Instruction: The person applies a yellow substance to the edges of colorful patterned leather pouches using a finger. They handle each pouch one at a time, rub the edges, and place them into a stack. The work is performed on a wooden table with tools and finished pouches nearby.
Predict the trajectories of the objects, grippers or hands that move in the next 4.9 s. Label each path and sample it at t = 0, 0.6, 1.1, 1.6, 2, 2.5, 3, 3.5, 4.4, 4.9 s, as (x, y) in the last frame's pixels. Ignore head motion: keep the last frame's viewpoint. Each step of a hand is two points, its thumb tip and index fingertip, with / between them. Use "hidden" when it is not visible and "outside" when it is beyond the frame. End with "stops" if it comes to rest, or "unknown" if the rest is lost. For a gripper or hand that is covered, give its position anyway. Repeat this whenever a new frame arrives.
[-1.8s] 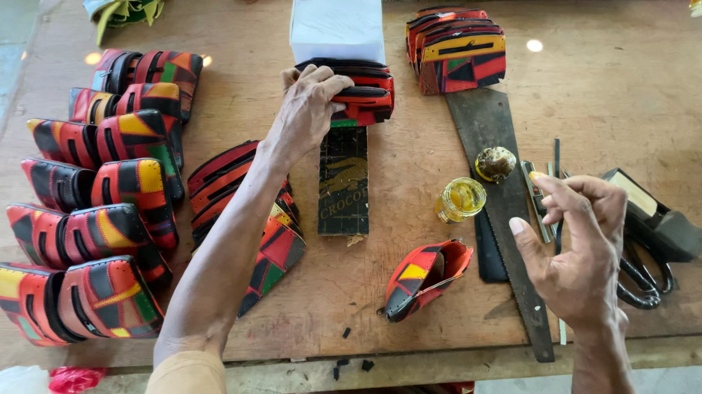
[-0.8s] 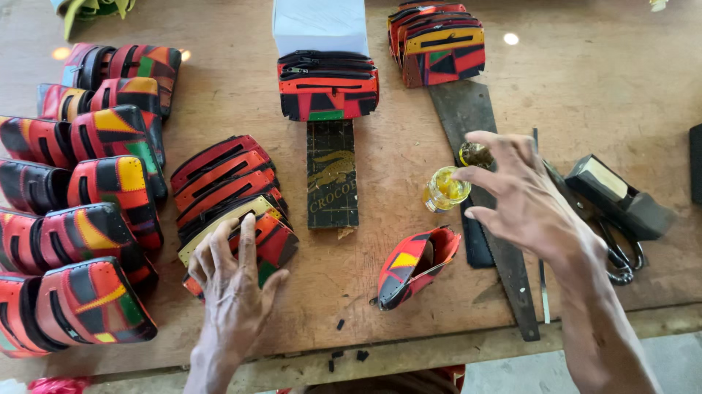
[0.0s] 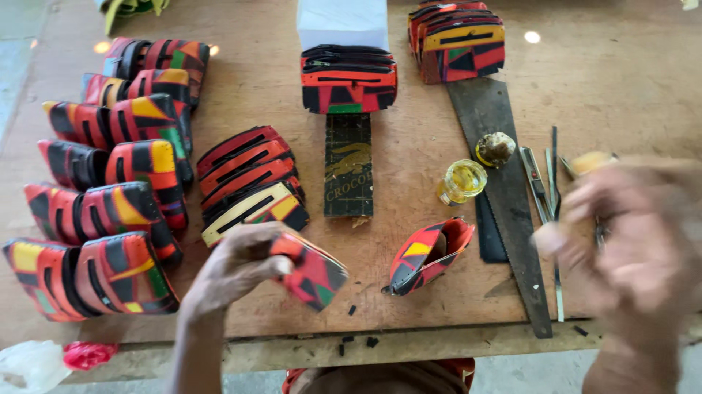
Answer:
red-topped patchwork pouch with green and grey patches: (308, 270) (341, 292) (346, 276) (347, 264) (350, 253) (350, 244) (339, 218) (349, 214) (372, 230) (366, 210)
left hand: (292, 267)/(302, 250) (345, 280)/(361, 264) (349, 253)/(361, 243) (350, 233)/(366, 230) (349, 216)/(370, 213) (351, 209)/(370, 195) (329, 191)/(347, 192) (336, 221)/(352, 205) (365, 241)/(379, 206) (362, 218)/(374, 196)
right hand: (537, 239)/(572, 190) (420, 350)/(381, 247) (405, 357)/(376, 288) (398, 322)/(382, 251) (396, 306)/(378, 243) (394, 259)/(372, 226) (464, 240)/(465, 191) (477, 225)/(461, 191) (418, 264)/(418, 174) (399, 287)/(382, 233)

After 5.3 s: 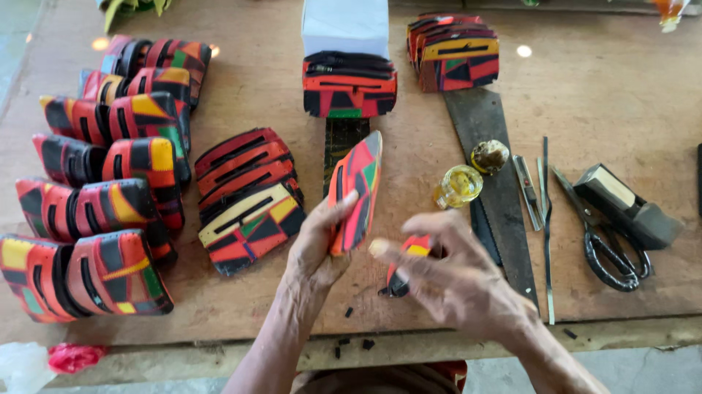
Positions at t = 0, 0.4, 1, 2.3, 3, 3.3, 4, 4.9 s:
red-topped patchwork pouch with green and grey patches: (354, 194) (346, 197) (351, 199) (358, 189) (329, 162) (358, 94) (358, 95) (351, 101)
cream-topped patchwork pouch: (252, 228) (252, 228) (252, 228) (252, 228) (252, 228) (252, 228) (252, 228) (275, 217)
left hand: (348, 196)/(357, 187) (339, 206)/(346, 180) (344, 197)/(351, 181) (354, 194)/(352, 182) (325, 166)/(276, 118) (345, 90)/(350, 71) (360, 86)/(372, 59) (274, 237)/(280, 204)
right hand: (401, 275)/(380, 239) (485, 221)/(475, 176) (487, 223)/(480, 189) (431, 229)/(402, 204) (477, 198)/(512, 138) (509, 198)/(543, 149) (500, 204)/(516, 160) (487, 206)/(473, 166)

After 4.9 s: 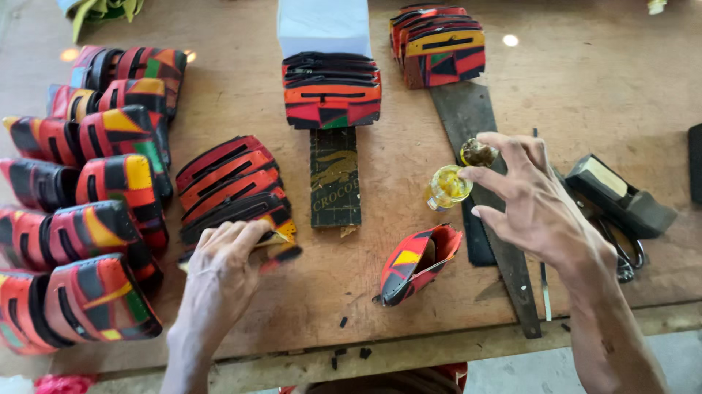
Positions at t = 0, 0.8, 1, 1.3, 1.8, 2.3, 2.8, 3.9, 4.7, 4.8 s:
cream-topped patchwork pouch: (258, 247) (261, 297) (256, 321) outside (304, 360) (363, 303) (444, 239) (401, 247) (386, 242) (390, 245)
left hand: (262, 257)/(267, 223) (263, 256)/(280, 251) (259, 283)/(273, 268) (211, 302)/(219, 274) (318, 288)/(336, 278) (347, 297)/(356, 271) (363, 232)/(383, 192) (352, 235)/(380, 190) (353, 228)/(368, 185) (355, 229)/(370, 188)
right hand: (479, 215)/(463, 175) (516, 245)/(568, 191) (347, 326)/(340, 287) (293, 288)/(270, 236) (316, 335)/(354, 215) (393, 285)/(468, 181) (450, 283)/(472, 192) (397, 301)/(390, 251) (392, 287)/(374, 264) (390, 278)/(381, 243)

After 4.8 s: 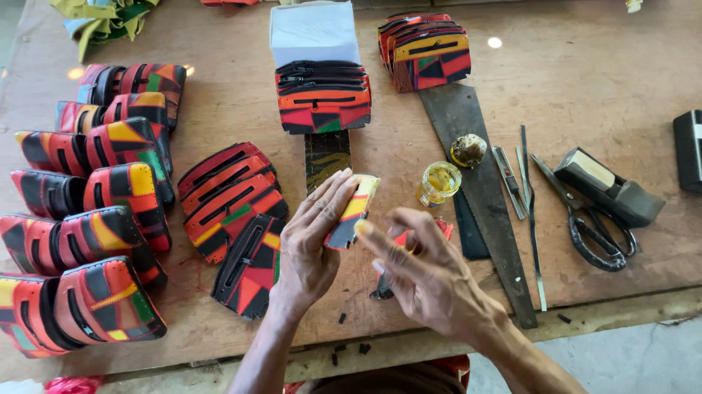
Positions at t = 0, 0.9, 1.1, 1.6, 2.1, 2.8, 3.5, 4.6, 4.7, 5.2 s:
cream-topped patchwork pouch: (352, 211) (336, 203) (308, 211) (280, 235) (277, 234) (333, 248) (335, 219) (300, 222) (283, 217) (306, 211)
left hand: (342, 222)/(351, 180) (322, 221)/(329, 174) (313, 218)/(301, 183) (214, 214)/(286, 182) (265, 230)/(295, 198) (320, 253)/(328, 218) (326, 230)/(331, 197) (287, 253)/(283, 189) (278, 239)/(290, 205) (297, 218)/(311, 202)
right hand: (377, 267)/(363, 230) (370, 269)/(356, 239) (428, 216)/(435, 164) (447, 217)/(430, 182) (481, 198)/(482, 167) (391, 286)/(382, 184) (365, 295)/(331, 253) (453, 204)/(442, 160) (459, 212)/(440, 172) (464, 210)/(451, 179)

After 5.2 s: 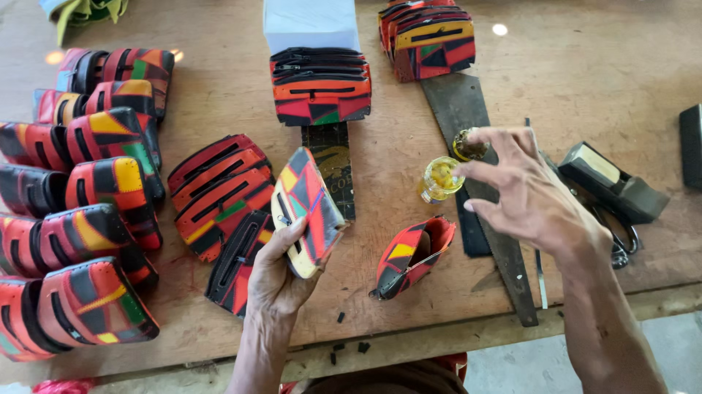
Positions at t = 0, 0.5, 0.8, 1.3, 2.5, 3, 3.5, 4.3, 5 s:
cream-topped patchwork pouch: (307, 212) (327, 208) (329, 209) (329, 205) (301, 139) (334, 113) (323, 117) stops
black-topped patchwork pouch with yellow corner: (239, 264) (239, 264) (239, 264) (239, 264) (239, 264) (239, 264) (239, 264) (280, 255) (327, 273)
left hand: (297, 220)/(312, 202) (321, 214)/(326, 197) (324, 215)/(325, 196) (322, 212)/(320, 197) (283, 157)/(255, 127) (329, 104)/(335, 88) (293, 164)/(289, 148) (300, 279)/(272, 229) (327, 269)/(339, 215)
right hand: (472, 213)/(458, 179) (411, 283)/(407, 207) (391, 274)/(374, 203) (395, 247)/(370, 214) (474, 206)/(499, 161) (485, 216)/(507, 178) (465, 224)/(452, 180) (469, 219)/(459, 178) (400, 333)/(388, 229)

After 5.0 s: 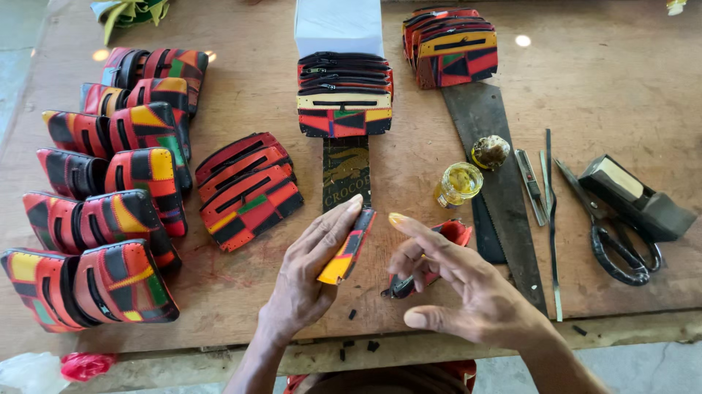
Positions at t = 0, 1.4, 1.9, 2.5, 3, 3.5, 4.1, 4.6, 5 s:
black-topped patchwork pouch with yellow corner: (347, 245) (348, 234) (317, 229) (334, 222) (354, 242) (357, 242) (349, 216) (347, 216) (351, 226)
left hand: (340, 258)/(356, 205) (343, 247)/(347, 199) (332, 268)/(311, 221) (324, 239)/(312, 219) (343, 250)/(349, 212) (346, 248)/(353, 212) (342, 224)/(342, 194) (342, 222)/(337, 192) (345, 236)/(343, 200)
right hand: (410, 321)/(402, 221) (386, 304)/(357, 278) (467, 218)/(454, 179) (499, 218)/(495, 186) (419, 298)/(418, 191) (399, 279)/(393, 190) (382, 301)/(351, 261) (392, 308)/(351, 280) (395, 271)/(365, 248)

